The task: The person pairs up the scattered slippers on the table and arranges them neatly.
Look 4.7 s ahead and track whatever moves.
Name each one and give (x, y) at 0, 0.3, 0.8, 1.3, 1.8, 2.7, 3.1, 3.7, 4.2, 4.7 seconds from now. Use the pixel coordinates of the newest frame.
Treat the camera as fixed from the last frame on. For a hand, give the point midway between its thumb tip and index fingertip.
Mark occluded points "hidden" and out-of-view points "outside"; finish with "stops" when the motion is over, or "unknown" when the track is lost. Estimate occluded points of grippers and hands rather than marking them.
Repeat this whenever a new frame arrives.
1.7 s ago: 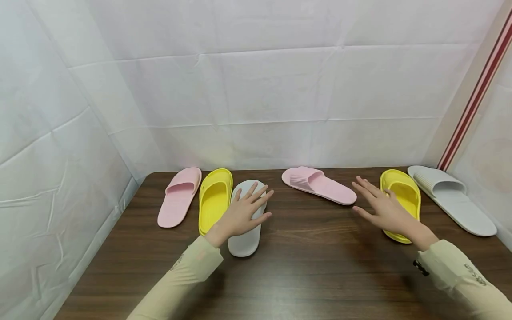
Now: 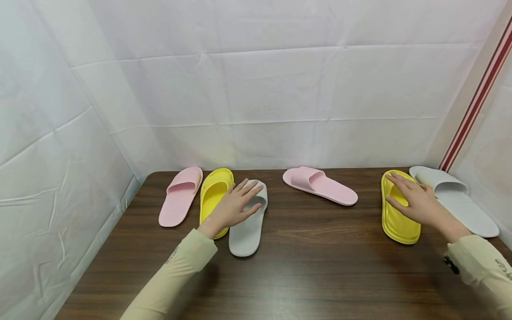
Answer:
right hand: (374, 186) (381, 185) (390, 182) (402, 178) (417, 180) (424, 182) (424, 183) (426, 185) (428, 188) (427, 189)

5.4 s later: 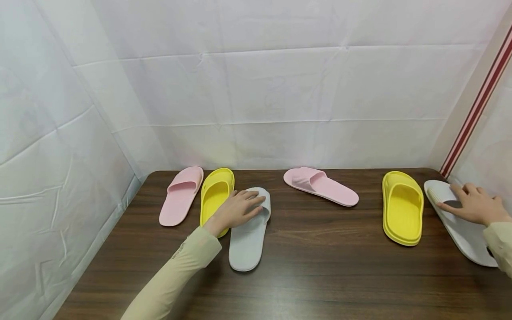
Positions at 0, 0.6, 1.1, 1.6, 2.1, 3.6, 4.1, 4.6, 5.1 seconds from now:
gray slipper: (249, 230) (249, 233) (249, 234) (250, 235) (251, 237) (255, 239) (261, 241) (268, 243) (275, 246)
gray slipper: (462, 223) (460, 229) (461, 231) (460, 232) (456, 232) (405, 223) (375, 229) (356, 237) (345, 241)
left hand: (259, 202) (261, 203) (261, 203) (262, 205) (261, 206) (264, 206) (269, 207) (277, 209) (284, 211)
right hand: (433, 194) (432, 200) (435, 203) (439, 201) (436, 200) (384, 190) (355, 197) (337, 204) (327, 208)

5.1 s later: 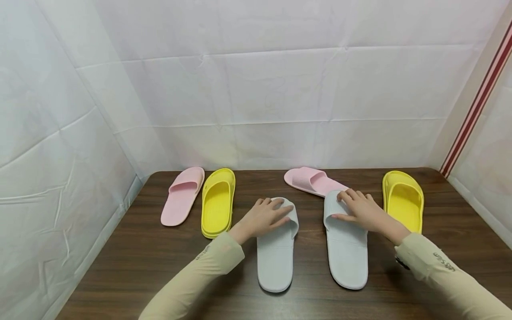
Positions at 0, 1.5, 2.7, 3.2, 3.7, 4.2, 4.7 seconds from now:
gray slipper: (276, 245) (288, 250) stops
gray slipper: (346, 240) (333, 248) stops
left hand: (284, 211) (294, 215) (295, 214) (292, 213) (288, 211) (276, 205) (267, 202)
right hand: (327, 207) (311, 214) (318, 211) (325, 207) (336, 201) (351, 195) (361, 191)

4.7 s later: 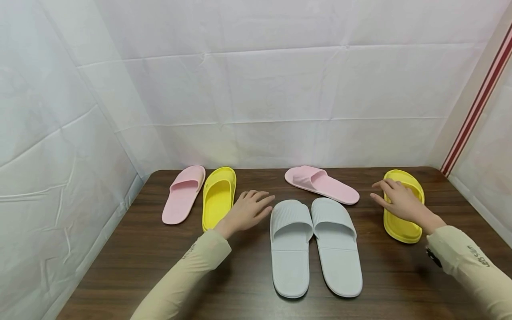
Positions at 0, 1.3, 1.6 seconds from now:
left hand: (268, 201) (235, 180) (230, 177)
right hand: (362, 190) (380, 179) (383, 179)

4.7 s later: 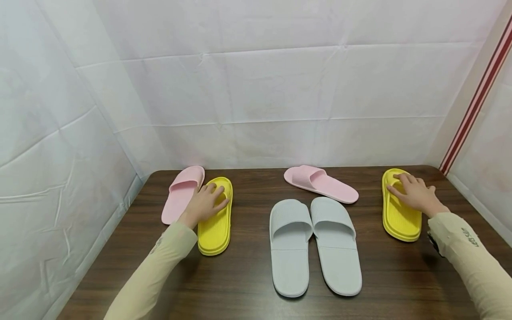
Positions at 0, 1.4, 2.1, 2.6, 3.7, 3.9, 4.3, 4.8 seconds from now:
yellow slipper: (215, 216) (211, 239) (211, 244) stops
left hand: (223, 194) (222, 215) stops

